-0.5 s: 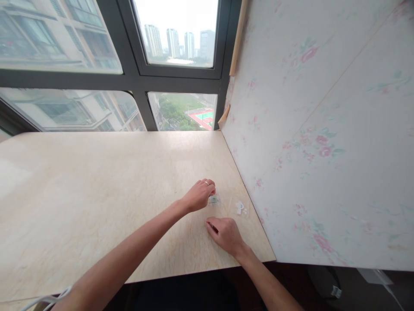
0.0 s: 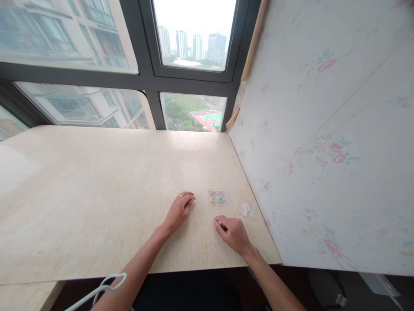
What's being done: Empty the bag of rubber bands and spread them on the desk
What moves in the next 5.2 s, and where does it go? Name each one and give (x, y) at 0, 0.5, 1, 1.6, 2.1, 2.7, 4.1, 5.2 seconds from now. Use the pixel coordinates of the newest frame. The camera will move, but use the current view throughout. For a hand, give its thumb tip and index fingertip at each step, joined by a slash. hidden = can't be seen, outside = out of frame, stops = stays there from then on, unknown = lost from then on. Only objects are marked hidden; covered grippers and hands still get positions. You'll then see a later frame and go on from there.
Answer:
clear plastic lid with white label: (247, 210) (247, 209) (249, 206) (221, 193) (218, 195) stops
left hand: (193, 199)/(197, 201) (187, 202)/(191, 202) (186, 202)/(190, 202) (185, 203)/(190, 202) (186, 202)/(190, 203) (186, 202)/(190, 202) (215, 205)/(218, 193) (216, 208)/(216, 189)
right hand: (216, 222)/(214, 225) (237, 211)/(240, 195) (241, 213)/(242, 190) (218, 203)/(214, 181) (215, 204)/(210, 185) (215, 204)/(209, 187) (221, 204)/(220, 185) (222, 204)/(219, 187)

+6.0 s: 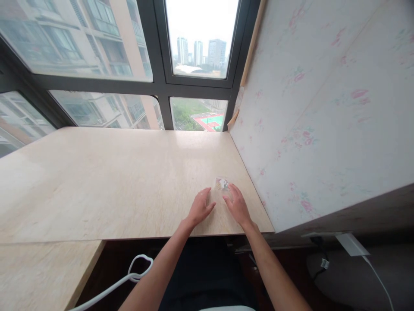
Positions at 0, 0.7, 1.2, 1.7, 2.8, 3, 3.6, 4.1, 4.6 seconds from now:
left hand: (214, 202)/(212, 188) (221, 201)/(221, 187) (214, 198)/(213, 187) (207, 198)/(211, 195) (209, 206)/(209, 206) (210, 205)/(211, 205) (209, 204)/(212, 205) stops
right hand: (226, 196)/(226, 184) (227, 196)/(224, 185) (232, 195)/(234, 184) (236, 203)/(233, 207) (230, 204)/(227, 204) (227, 203)/(223, 205) (228, 204)/(229, 216) (227, 203)/(221, 204) (224, 192)/(226, 174)

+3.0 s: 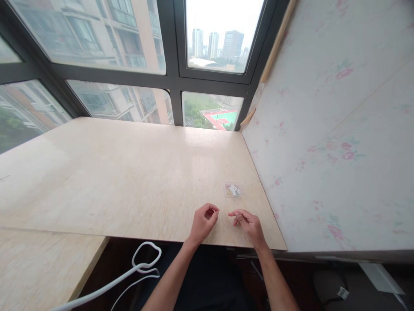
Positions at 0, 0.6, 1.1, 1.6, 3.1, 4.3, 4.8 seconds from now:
clear plastic compartment box: (233, 191) (233, 191) (233, 191) (233, 191) (233, 204) (210, 200) (211, 201)
clear plastic lid with white label: (234, 189) (234, 189) (234, 189) (234, 189) (235, 203) hidden (223, 181)
bunch of colored rubber bands: (232, 192) (232, 192) (232, 192) (232, 192) (233, 204) (210, 201) (211, 202)
left hand: (217, 212)/(219, 213) (217, 212)/(219, 212) (218, 212)/(221, 213) (218, 211)/(222, 211) (233, 215)/(231, 193) (208, 209)/(205, 192) (208, 212)/(206, 193)
right hand: (237, 213)/(232, 213) (237, 214)/(237, 227) (237, 213)/(230, 213) (234, 200)/(237, 180) (232, 213)/(227, 194) unknown

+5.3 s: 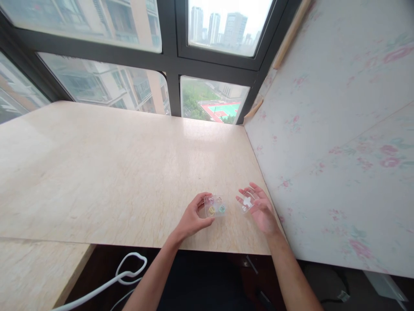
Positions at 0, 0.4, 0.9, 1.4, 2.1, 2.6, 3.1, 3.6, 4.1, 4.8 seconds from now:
clear plastic compartment box: (215, 206) (220, 201) (219, 201) (219, 201) (168, 185) (88, 182) (81, 169) (175, 175) (229, 193) (230, 193)
clear plastic lid with white label: (248, 202) (250, 208) (231, 196) (250, 187) stops
bunch of colored rubber bands: (216, 207) (220, 202) (218, 202) (218, 202) (170, 185) (95, 182) (107, 182) stops
left hand: (214, 218)/(212, 196) (215, 213)/(216, 192) (212, 214)/(208, 185) (212, 211)/(210, 188) (162, 189)/(157, 175) (88, 165)/(85, 170) (96, 163)/(82, 163) (180, 182)/(174, 164) (228, 199)/(226, 180) (217, 202)/(215, 182)
right hand: (256, 199)/(252, 184) (260, 207)/(256, 189) (237, 204)/(243, 182) (251, 194)/(261, 181) (237, 212)/(241, 199) (235, 213)/(239, 202) unknown

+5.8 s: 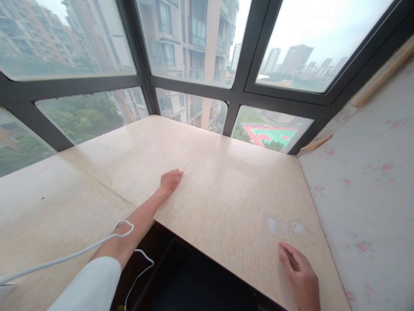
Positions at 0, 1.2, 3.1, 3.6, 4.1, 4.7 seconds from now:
left hand: (182, 172)/(180, 176) (190, 156)/(188, 155) (172, 186)/(172, 185) (172, 160)/(171, 164) (173, 189)/(171, 180) (162, 177)/(163, 179)

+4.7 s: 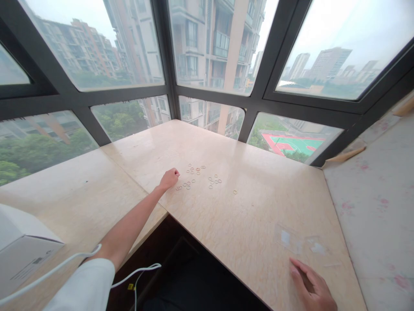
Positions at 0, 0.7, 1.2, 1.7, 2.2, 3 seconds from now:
left hand: (178, 175)/(178, 176) (180, 188)/(180, 187) (175, 174)/(175, 174) (241, 205)/(242, 196) (242, 227)/(238, 213) (239, 238)/(250, 236)
right hand: (293, 269)/(292, 262) (293, 268)/(292, 262) (293, 268)/(292, 262) (294, 266)/(292, 262) (295, 267)/(291, 262) (303, 275)/(294, 272)

